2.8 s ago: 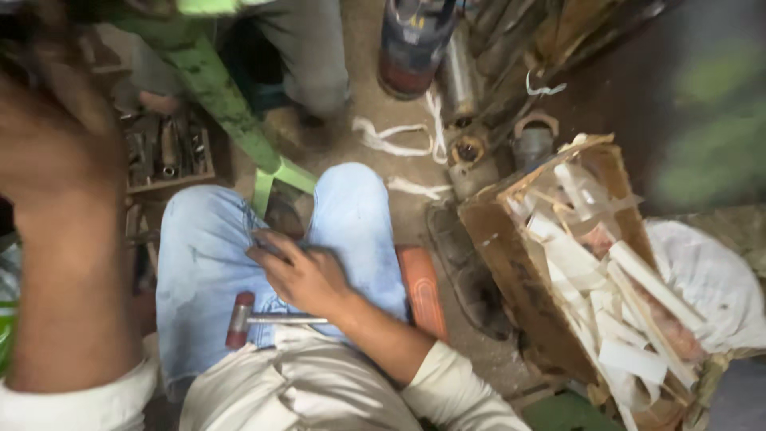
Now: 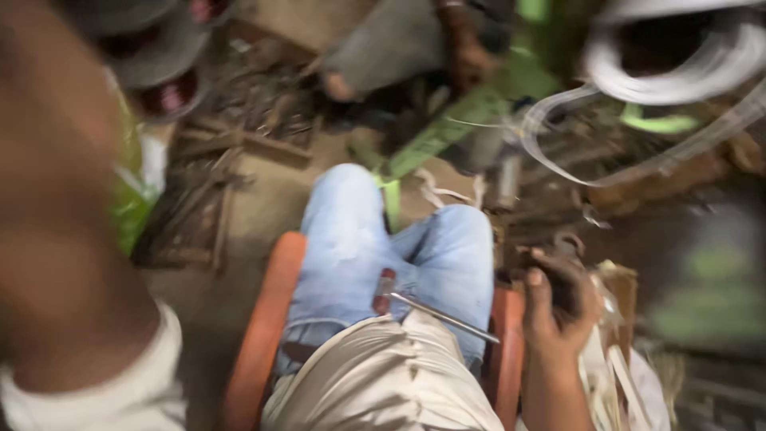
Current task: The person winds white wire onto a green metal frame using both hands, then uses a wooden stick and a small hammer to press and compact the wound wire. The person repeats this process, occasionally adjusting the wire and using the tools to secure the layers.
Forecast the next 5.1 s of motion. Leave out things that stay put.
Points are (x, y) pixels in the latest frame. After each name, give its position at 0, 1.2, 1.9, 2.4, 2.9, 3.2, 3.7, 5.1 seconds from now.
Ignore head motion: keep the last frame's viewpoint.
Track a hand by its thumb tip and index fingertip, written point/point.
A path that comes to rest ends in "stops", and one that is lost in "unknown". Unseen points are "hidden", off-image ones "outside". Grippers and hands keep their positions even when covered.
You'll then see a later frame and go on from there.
thin wooden stick: hidden (600, 72) (603, 73) (607, 66) (602, 52) hidden hidden hidden
thin wooden stick: hidden (421, 186) (424, 186) (426, 185) (425, 192) (437, 195) (438, 197) (501, 205)
left hand: (260, 117)/(268, 86) (453, 165)/(450, 152) (459, 167)/(457, 153) (460, 166)/(458, 155) (461, 174)/(459, 161) (474, 180)/(473, 166) (473, 182)/(469, 167) (510, 185)/(530, 121)
right hand: (532, 268)/(540, 255) (570, 157)/(590, 117) (574, 155)/(603, 105) (562, 142)/(580, 100) (561, 120)/(574, 72) (594, 97)/(609, 58) (578, 91)/(597, 47) (436, 324)/(440, 306)

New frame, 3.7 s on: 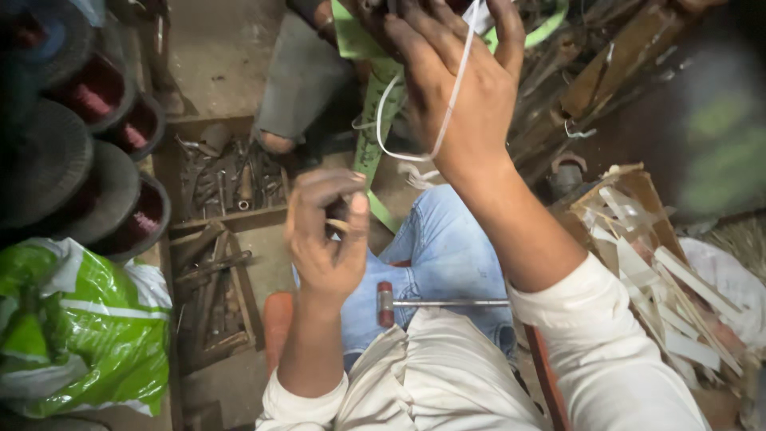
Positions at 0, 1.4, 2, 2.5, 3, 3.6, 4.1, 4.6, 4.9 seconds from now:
small mallet with red tips and metal handle: (421, 303) (419, 301) (529, 190) (453, 66) (556, 159) (593, 235) (523, 258) (501, 253) (523, 258)
thin wooden stick: (337, 225) (400, 202) (407, 254) (385, 256) (436, 191) (449, 96) (452, 91) stops
left hand: (363, 195)/(352, 185) (404, 179)/(378, 120) (413, 272)/(414, 256) (428, 258)/(427, 240) (451, 225)/(451, 213) (454, 133)/(465, 112) (469, 124)/(472, 106) (469, 119)/(474, 99) (468, 115)/(467, 98)
right hand: (419, 65)/(403, 24) (453, 312)/(451, 294) (488, 197)/(487, 180) (452, 125)/(454, 107) (494, 181)/(513, 153) (523, 236)/(522, 226) (499, 243)/(498, 238) (470, 226)/(470, 213) (484, 239)/(482, 224)

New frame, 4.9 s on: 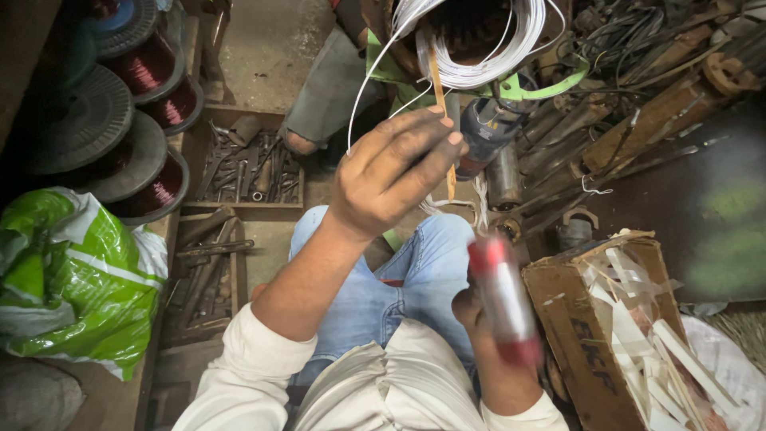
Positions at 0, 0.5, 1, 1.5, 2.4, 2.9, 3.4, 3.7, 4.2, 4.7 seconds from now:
small mallet with red tips and metal handle: (503, 302) (487, 297) (482, 289) (445, 97) (458, 90) (405, 282) (444, 339) (444, 339) (389, 314) (418, 284)
thin wooden stick: (445, 122) (449, 130) (444, 136) (377, 186) (379, 207) (452, 244) (515, 277) (536, 261) (461, 168) (480, 157)
left hand: (459, 152)/(457, 136) (468, 162)/(460, 148) (459, 169)/(450, 155) (401, 190)/(378, 182) (403, 234)/(381, 212) (381, 242)/(380, 214) (478, 282)/(502, 257) (484, 265)/(516, 238) (447, 181)/(452, 138) (397, 116)/(394, 99)
right hand: (469, 275)/(470, 260) (466, 264)/(464, 249) (466, 252)/(464, 233) (447, 168)/(446, 146) (446, 166)/(460, 138) (424, 312)/(420, 287) (501, 283)/(506, 256) (519, 273)/(528, 248) (424, 334)/(420, 319) (444, 298)/(445, 283)

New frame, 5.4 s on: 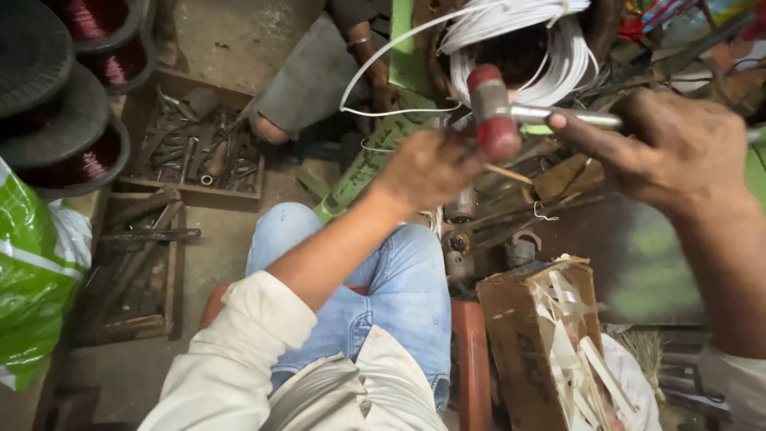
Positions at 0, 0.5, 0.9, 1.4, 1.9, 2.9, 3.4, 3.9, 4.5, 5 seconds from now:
small mallet with red tips and metal handle: (533, 115) (515, 91) (501, 165) (398, 330) (379, 344) stops
thin wooden stick: (497, 170) (483, 178) (472, 185) (457, 193) (538, 295) (628, 273) (616, 87) (592, 47) (586, 58) (572, 58)
left hand: (485, 162)/(499, 135) (484, 157)/(500, 147) (489, 159)/(505, 149) (451, 205)/(458, 175) (498, 288)/(511, 263) (560, 111)/(562, 55) (552, 120)/(565, 64) (536, 120)/(568, 65) (533, 126)/(558, 74) (533, 119)/(544, 77)
right hand: (604, 128)/(555, 119) (597, 114)/(552, 116) (579, 137)/(539, 154) (444, 328)/(434, 316) (515, 292)/(530, 261) (625, 276)/(653, 283) (637, 112)/(639, 110) (638, 104)/(628, 103) (619, 106)/(613, 96) (397, 317)/(399, 302)

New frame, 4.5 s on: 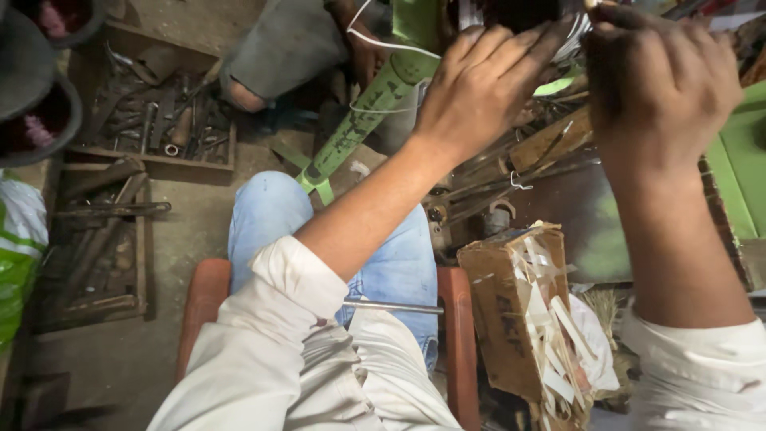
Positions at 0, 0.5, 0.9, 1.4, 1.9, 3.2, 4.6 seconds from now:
small mallet with red tips and metal handle: (377, 304) (377, 304) (375, 300) (484, 258) (630, 125) (622, 115) (658, 79)
left hand: (525, 84)/(555, 27) (529, 74)/(542, 29) (563, 49)/(539, 21) (545, 46)/(539, 18) (510, 63)/(552, 17) (513, 70)/(557, 24) (497, 73)/(514, 24)
right hand: (617, 58)/(612, 47) (388, 280)/(390, 265) (361, 296)/(365, 285) (459, 261)/(460, 255) (571, 132)/(591, 120) (599, 85)/(601, 52) (639, 151)/(650, 109)

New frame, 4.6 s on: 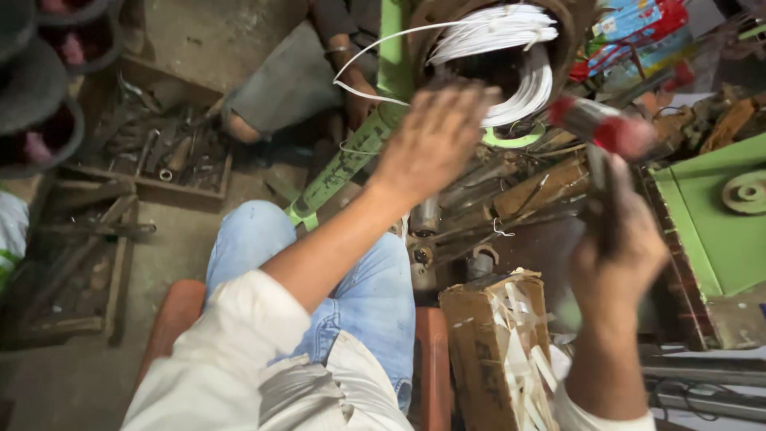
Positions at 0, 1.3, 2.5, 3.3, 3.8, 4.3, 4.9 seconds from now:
small mallet with red tips and metal handle: (601, 144) (562, 142) (485, 261) (460, 255) (459, 253) (454, 253) (460, 247)
motor stator wound with white wire: (493, 60) (493, 60) (490, 59) (487, 51) (485, 46) (547, 107) (535, 108)
left hand: (474, 129)/(487, 88) (464, 149)/(453, 121) (508, 111)/(490, 97) unknown
right hand: (600, 207)/(607, 170) (527, 199)/(537, 147) (475, 276)/(487, 266) (456, 272)/(465, 259) stops

